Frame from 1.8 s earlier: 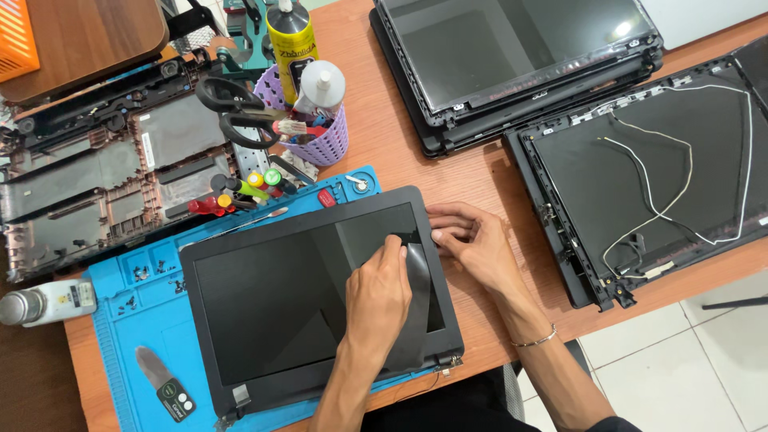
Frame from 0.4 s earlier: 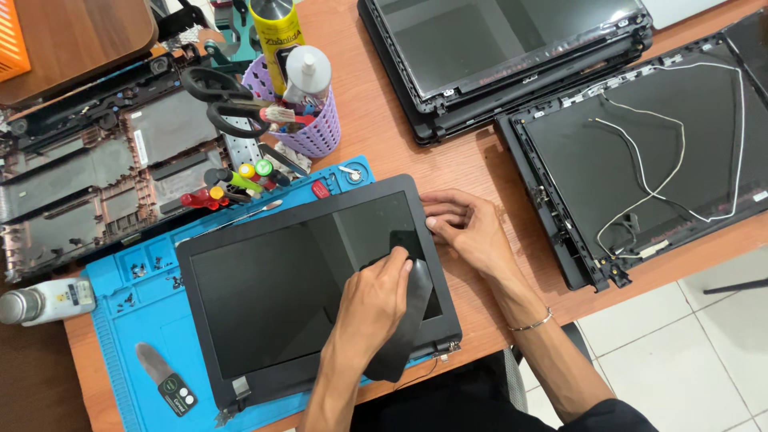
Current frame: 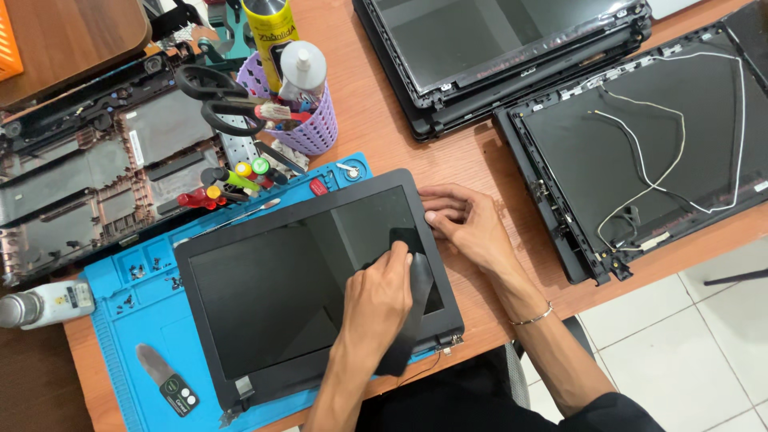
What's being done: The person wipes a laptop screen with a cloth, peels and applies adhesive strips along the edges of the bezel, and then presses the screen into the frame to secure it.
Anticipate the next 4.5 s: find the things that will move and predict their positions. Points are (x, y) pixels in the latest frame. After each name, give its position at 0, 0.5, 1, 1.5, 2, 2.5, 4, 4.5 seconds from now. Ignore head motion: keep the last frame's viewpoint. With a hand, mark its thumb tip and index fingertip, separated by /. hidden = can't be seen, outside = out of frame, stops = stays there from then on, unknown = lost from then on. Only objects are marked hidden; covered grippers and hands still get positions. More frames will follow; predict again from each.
left hand: (409, 257)/(402, 264) (412, 269)/(404, 273) (416, 270)/(403, 274) (403, 283)/(408, 273) (418, 279)/(412, 280) (414, 282)/(411, 279) (423, 294)/(421, 287) (400, 289)/(408, 286)
right hand: (428, 216)/(419, 192) (428, 215)/(419, 192) (428, 215)/(419, 191) (429, 217)/(420, 193) (428, 218)/(421, 192) (429, 218)/(420, 193) (426, 218)/(415, 193) (455, 302)/(451, 286)

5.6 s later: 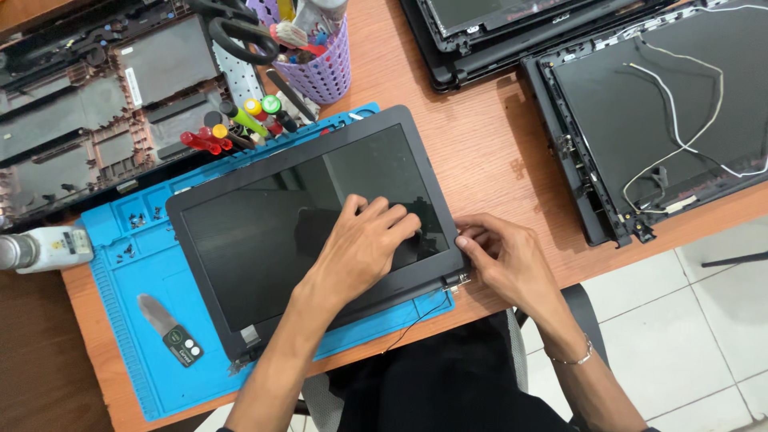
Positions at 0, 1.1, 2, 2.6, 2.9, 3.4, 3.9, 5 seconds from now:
grey ASUS laptop screen assembly: (317, 228) (315, 232) (316, 231) (308, 233) (306, 236) (307, 241) (305, 240) (315, 239)
thin translucent plastic sheet: (314, 240) (298, 225) stops
left hand: (392, 236)/(411, 229) (397, 315)/(371, 269) (390, 311)/(373, 271) (289, 344)/(287, 307) (280, 331)/(281, 301) (282, 334)/(282, 306) (271, 327)/(267, 307) (257, 332)/(253, 321)
right hand: (459, 243)/(456, 224) (431, 303)/(422, 260) (438, 305)/(421, 269) (434, 284)/(403, 249) (424, 287)/(411, 256) (425, 294)/(404, 252) (420, 297)/(399, 254) (305, 343)/(291, 304)

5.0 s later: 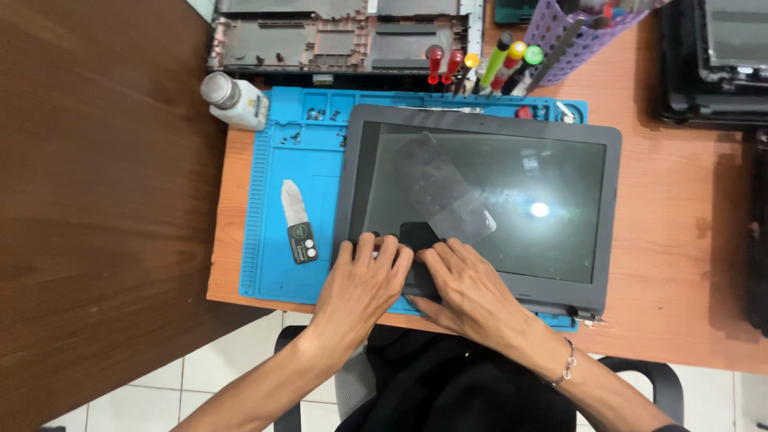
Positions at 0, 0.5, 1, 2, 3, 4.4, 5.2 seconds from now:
left hand: (377, 269)/(384, 257) (377, 272)/(385, 259) (371, 282)/(380, 265) (357, 293)/(375, 261) (361, 292)/(375, 263) (360, 313)/(370, 262) (337, 307)/(340, 292)
right hand: (416, 302)/(424, 260) (420, 301)/(429, 264) (401, 300)/(420, 264) (385, 302)/(401, 265) (388, 305)/(404, 272) stops

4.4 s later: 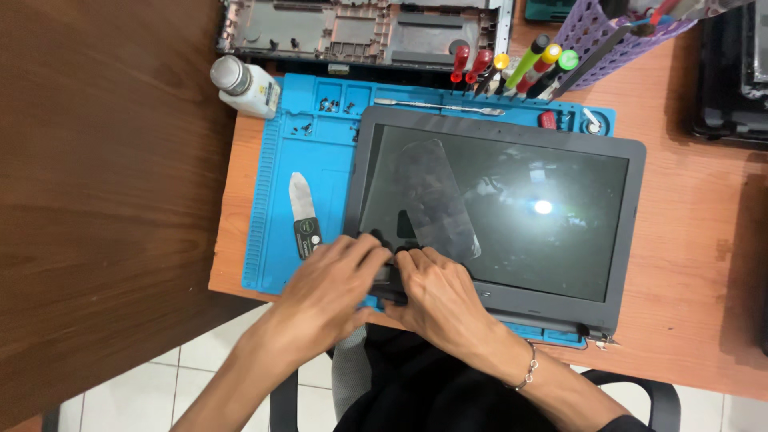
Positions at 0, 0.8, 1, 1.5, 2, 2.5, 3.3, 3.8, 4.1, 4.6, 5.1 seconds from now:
left hand: (365, 312)/(379, 262) (342, 304)/(346, 289) (349, 307)/(347, 282) (370, 306)/(373, 263) (371, 297)/(379, 263) (371, 296)/(381, 265) (372, 302)/(381, 262) (373, 302)/(381, 262) (379, 305)/(381, 261) (369, 302)/(380, 266) (365, 297)/(379, 266)
right hand: (390, 303)/(409, 272) (389, 304)/(409, 276) (390, 302)/(409, 277) (390, 300)/(409, 271) (385, 303)/(406, 273) (374, 312)/(410, 276) (374, 313)/(412, 275) (372, 315)/(412, 274) (372, 311)/(410, 274) (384, 308)/(409, 276) (375, 315)/(410, 277)

